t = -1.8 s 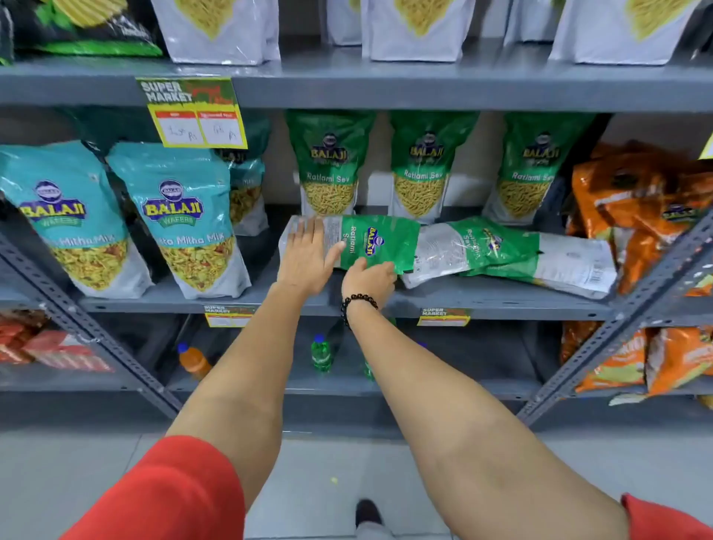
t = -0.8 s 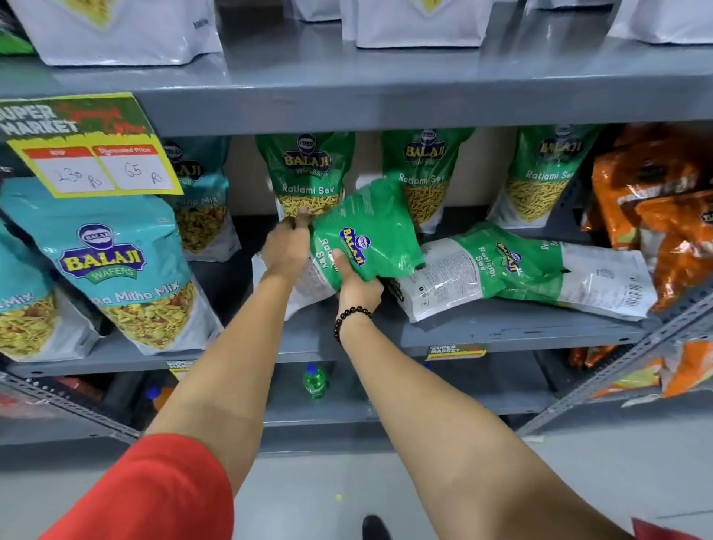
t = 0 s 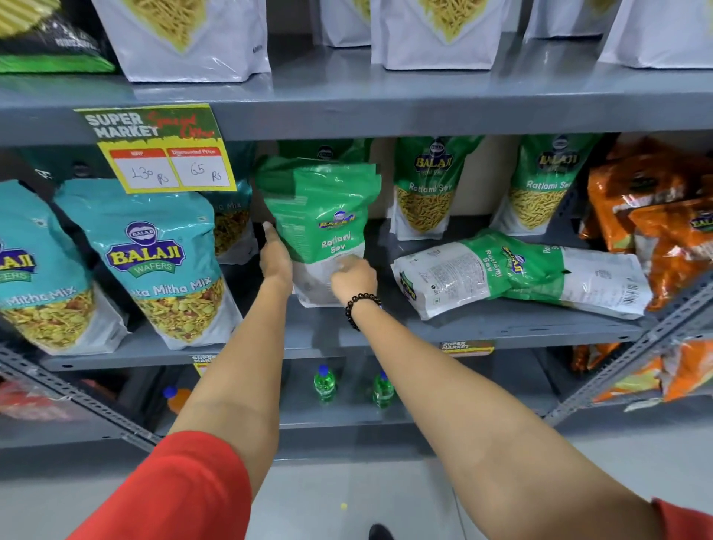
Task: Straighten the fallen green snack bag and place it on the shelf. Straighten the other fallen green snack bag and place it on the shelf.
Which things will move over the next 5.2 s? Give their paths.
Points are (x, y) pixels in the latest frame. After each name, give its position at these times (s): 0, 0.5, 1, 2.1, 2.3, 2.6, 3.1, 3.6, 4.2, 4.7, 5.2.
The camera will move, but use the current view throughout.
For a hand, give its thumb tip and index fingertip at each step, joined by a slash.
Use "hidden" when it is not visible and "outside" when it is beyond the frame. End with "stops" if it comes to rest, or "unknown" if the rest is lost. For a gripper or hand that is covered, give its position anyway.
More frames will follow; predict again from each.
green Balaji Ratlami Sev bag: (321, 229) (322, 241) (324, 228) (318, 259) (318, 259) (310, 263) stops
green Balaji Ratlami Sev bag: (479, 273) (479, 273) (479, 273) (479, 273) (479, 273) (479, 273) (479, 268) (461, 272) (444, 230) (438, 227) (457, 239)
left hand: (265, 223)/(277, 240) (268, 247)/(286, 260) (316, 272)/(300, 249) (309, 308)/(288, 289) (311, 309)/(278, 286) (317, 294)/(280, 290) (451, 268)/(432, 252) (463, 239)/(442, 243) (407, 238)/(402, 253) (398, 239)/(390, 251) (411, 249)/(403, 256)
right hand: (343, 276)/(341, 267) (334, 280)/(367, 255) (333, 271)/(347, 257) (325, 299)/(345, 290) (329, 306)/(366, 285) (379, 297)/(413, 287) (468, 278)/(502, 285) (482, 264)/(481, 281) (475, 246)/(490, 242) (458, 298)/(490, 268) (482, 282)/(505, 264)

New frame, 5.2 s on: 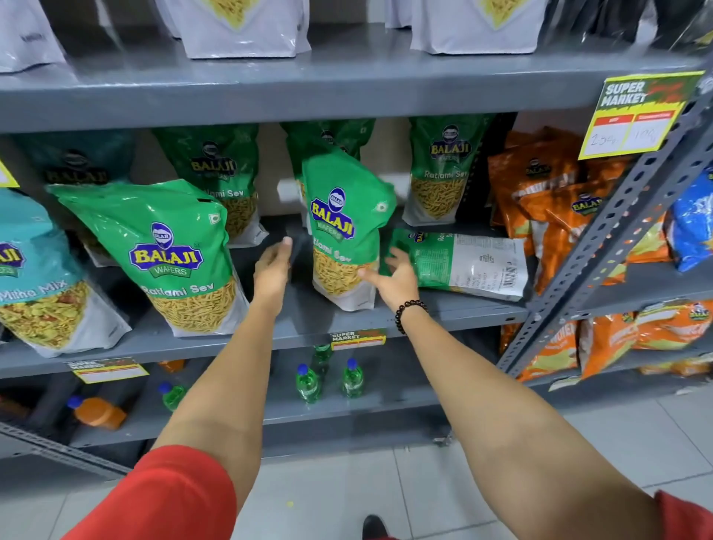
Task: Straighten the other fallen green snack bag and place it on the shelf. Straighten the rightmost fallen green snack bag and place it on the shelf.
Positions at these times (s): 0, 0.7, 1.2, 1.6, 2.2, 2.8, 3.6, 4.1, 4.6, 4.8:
green Balaji Ratlami Sev bag: (459, 263) (459, 263) (459, 263) (459, 263) (456, 260) (449, 259) (471, 206) (466, 206) (471, 207) (475, 207)
left hand: (289, 242)/(290, 249) (343, 273)/(311, 254) (347, 283)/(309, 263) (346, 277)/(293, 264) (462, 260)/(411, 268) (421, 240)/(408, 270) (418, 184)/(414, 198) (429, 208)/(434, 232) (466, 233)/(429, 215) (474, 239)/(446, 215)
right hand: (359, 272)/(391, 254) (351, 261)/(363, 258) (353, 270)/(363, 266) (381, 269)/(418, 256) (472, 244)/(488, 229) (471, 233)/(468, 237) (505, 244)/(497, 241) (466, 251)/(492, 229) (505, 237)/(504, 234) (482, 238)/(496, 225)

